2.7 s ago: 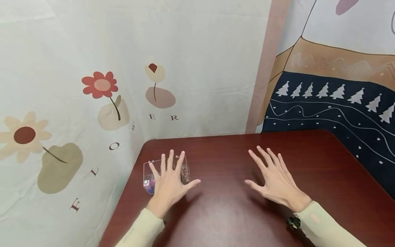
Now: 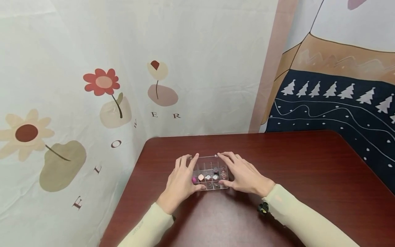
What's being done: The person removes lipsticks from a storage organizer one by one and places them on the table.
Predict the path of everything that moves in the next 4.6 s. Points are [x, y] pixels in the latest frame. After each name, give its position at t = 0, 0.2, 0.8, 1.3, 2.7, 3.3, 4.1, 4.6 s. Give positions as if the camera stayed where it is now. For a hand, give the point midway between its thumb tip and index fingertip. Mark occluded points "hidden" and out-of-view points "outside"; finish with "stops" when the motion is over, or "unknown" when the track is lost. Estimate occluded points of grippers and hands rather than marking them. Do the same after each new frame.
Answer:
clear plastic lipstick organizer: [207, 174] [211, 173] [221, 172] [228, 173] [234, 173] stops
black lipstick: [216, 172] [219, 171] [229, 171] [237, 172] [242, 171] stops
rose-gold lipstick: [223, 171] [227, 170] [237, 170] [246, 171] hidden hidden hidden hidden
rose-gold lipstick: [225, 178] [227, 177] [237, 178] [246, 178] [251, 180] stops
left hand: [197, 171] [198, 171] [205, 171] [212, 171] [217, 170] stops
right hand: [213, 168] [216, 168] [227, 168] [236, 168] stops

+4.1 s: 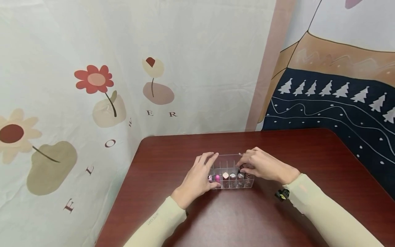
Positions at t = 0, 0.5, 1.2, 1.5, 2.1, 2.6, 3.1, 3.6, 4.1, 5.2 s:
black lipstick: [239, 170] [240, 170] [241, 165] [243, 160] [251, 151] [258, 150] [260, 155] [261, 161] stops
right hand: [235, 170] [236, 168] [237, 162] [240, 157] [249, 149] [256, 147] [257, 151] [257, 156] stops

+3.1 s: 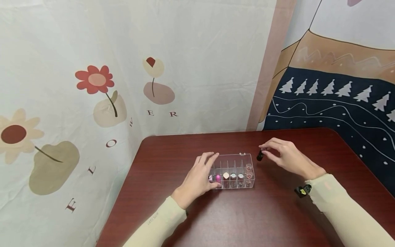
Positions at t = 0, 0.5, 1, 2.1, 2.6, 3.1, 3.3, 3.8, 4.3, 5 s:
black lipstick: [260, 155] [261, 161] stops
right hand: [258, 151] [257, 155] [257, 157] [256, 155] [253, 155] [250, 159] [249, 162] [246, 166] [243, 167] [242, 169]

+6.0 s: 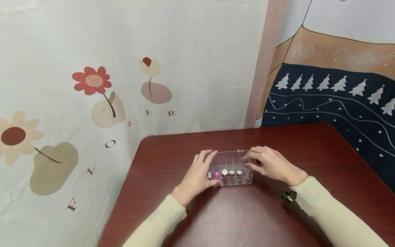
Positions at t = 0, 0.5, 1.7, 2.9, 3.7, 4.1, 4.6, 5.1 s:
rose-gold lipstick: [248, 165] [248, 164] [248, 159] [261, 148] [270, 147] [270, 150] [269, 154] [267, 156]
right hand: [241, 163] [242, 162] [245, 158] [259, 147] [267, 144] [269, 148] [266, 151] [264, 153]

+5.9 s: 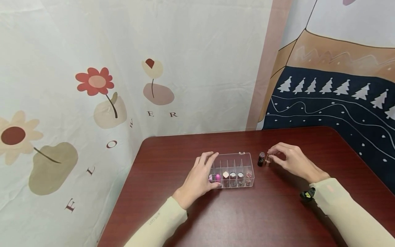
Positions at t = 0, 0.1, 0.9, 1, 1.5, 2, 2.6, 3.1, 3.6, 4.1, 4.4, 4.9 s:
right hand: [264, 157] [265, 156] [264, 156] [263, 156] [257, 161] [248, 169] [242, 176] stops

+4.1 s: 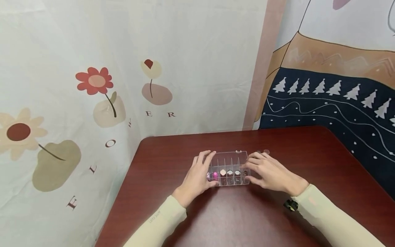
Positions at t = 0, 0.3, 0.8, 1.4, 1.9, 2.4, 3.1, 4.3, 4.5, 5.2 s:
rose-gold lipstick: [245, 175] [245, 175] [245, 175] [245, 174] [245, 172] [244, 170] [247, 162] [262, 153] [265, 150] [275, 147]
right hand: [239, 174] [239, 174] [238, 172] [238, 171] [240, 169] [240, 166] [244, 158] [261, 148] [263, 147] [272, 142]

